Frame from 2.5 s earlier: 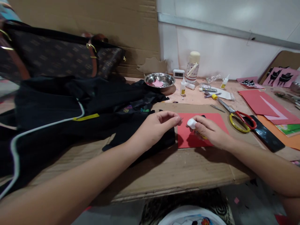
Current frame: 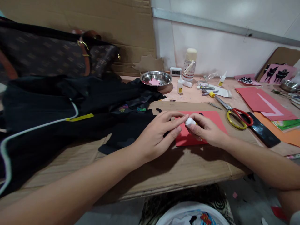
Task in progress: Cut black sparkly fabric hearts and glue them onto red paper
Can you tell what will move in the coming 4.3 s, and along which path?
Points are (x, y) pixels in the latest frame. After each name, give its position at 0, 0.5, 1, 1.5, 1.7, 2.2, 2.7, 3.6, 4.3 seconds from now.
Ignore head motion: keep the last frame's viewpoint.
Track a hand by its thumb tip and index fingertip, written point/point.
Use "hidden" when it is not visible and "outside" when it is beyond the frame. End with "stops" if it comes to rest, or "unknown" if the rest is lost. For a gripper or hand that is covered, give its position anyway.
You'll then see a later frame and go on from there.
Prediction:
left hand: (179, 128)/(192, 118) (179, 130)/(192, 119) (178, 130)/(191, 120) (178, 130)/(189, 116) (178, 129)/(189, 113) (176, 128)/(190, 114) (180, 131)/(192, 116) (175, 120)/(174, 104) (173, 119)/(156, 141)

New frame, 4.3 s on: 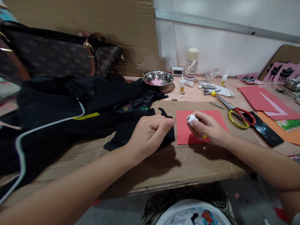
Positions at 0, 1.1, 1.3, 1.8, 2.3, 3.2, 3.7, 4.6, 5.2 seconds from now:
yellow glue stick: (197, 126) (197, 126) (197, 127) (196, 127) (196, 128) (195, 129) (195, 130) (203, 113) (201, 85)
small black sparkly fabric scrap: hidden hidden hidden hidden (188, 118) (186, 124) (185, 125) (179, 114) (182, 115)
left hand: (175, 117)/(158, 138) (177, 124)/(184, 128) (177, 125)/(183, 128) (173, 118)/(183, 116) (175, 121)/(188, 121) (182, 126)/(186, 125) (182, 124)/(186, 124) (178, 113)/(179, 116) (183, 117)/(183, 118)
right hand: (191, 121)/(191, 126) (189, 121)/(189, 126) (189, 121)/(189, 126) (190, 121)/(191, 127) (189, 123)/(189, 127) (187, 125)/(188, 129) (187, 125)/(188, 129) (200, 105)/(197, 110) (200, 85)/(200, 82)

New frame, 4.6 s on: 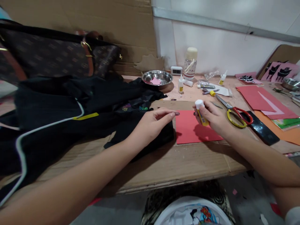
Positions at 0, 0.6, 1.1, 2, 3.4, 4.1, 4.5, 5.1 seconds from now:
yellow glue stick: (202, 112) (200, 84) (196, 86) stops
small black sparkly fabric scrap: (178, 114) (181, 115) (192, 108) (200, 110) (197, 115) (197, 115) (196, 117) (198, 121)
left hand: (177, 113)/(178, 115) (182, 117)/(182, 118) (192, 112)/(193, 113) (197, 113)/(201, 114) (190, 126)/(195, 130) (187, 128)/(194, 123) (185, 127)/(193, 123) (184, 133)/(195, 121)
right hand: (198, 106)/(196, 110) (199, 84)/(199, 82) (204, 88)/(203, 86) (203, 113)/(199, 116) (203, 117)/(196, 119) (202, 117)/(197, 118) (201, 114)/(197, 117) (206, 122)/(199, 120)

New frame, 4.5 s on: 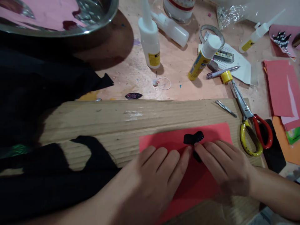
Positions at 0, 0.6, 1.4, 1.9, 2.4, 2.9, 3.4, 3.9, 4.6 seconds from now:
left hand: (168, 171)/(185, 152) (167, 171)/(188, 147) (158, 167)/(184, 148) (166, 167)/(183, 150) (165, 166)/(183, 150) (163, 168)/(183, 152) (161, 171)/(182, 151) (162, 171)/(186, 152) (180, 165)/(190, 147)
right hand: (208, 161)/(193, 147) (213, 172)/(198, 157) (208, 162)/(197, 149) (212, 176)/(196, 165) (213, 175)/(195, 163) (212, 172)/(198, 165) (213, 170)/(201, 168) (213, 179)/(201, 173) (213, 172)/(201, 167)

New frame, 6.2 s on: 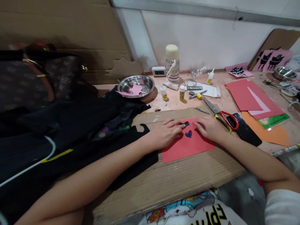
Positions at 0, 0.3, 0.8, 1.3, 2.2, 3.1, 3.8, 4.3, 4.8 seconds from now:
red paper sheet: (187, 140) (187, 140) (187, 140) (187, 140) (187, 136) (191, 164) (186, 147) stops
black sparkly fabric heart: (188, 134) (188, 134) (188, 134) (188, 134) (190, 130) (195, 156) hidden hidden hidden
left hand: (179, 135)/(183, 132) (177, 137)/(184, 135) (180, 138)/(180, 135) (176, 130)/(168, 137) (192, 161)/(192, 140) (199, 189)/(196, 163) (195, 202)/(200, 192) unknown
right hand: (195, 123)/(196, 126) (194, 124)/(195, 127) (195, 126)/(193, 127) (194, 126)/(200, 132) (194, 124)/(199, 128) (206, 166)/(200, 153) (203, 152)/(195, 136) (204, 151)/(197, 134) (204, 147)/(196, 134)

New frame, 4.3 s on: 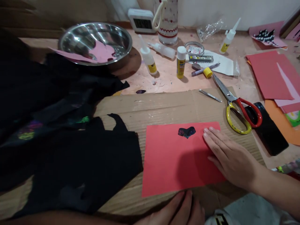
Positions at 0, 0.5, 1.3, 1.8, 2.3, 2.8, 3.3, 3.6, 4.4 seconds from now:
yellow glue stick: (181, 63) (181, 63) (181, 63) (190, 59) (219, 114) (219, 116) (215, 124) (218, 123) (205, 127)
right hand: (210, 154)/(204, 135) (210, 149)/(201, 132) (186, 82)/(194, 55) (180, 63)/(181, 61) (217, 107)/(208, 105) (226, 102)/(206, 108) (233, 107)/(202, 112) (231, 105)/(202, 108) (196, 120)/(201, 119)

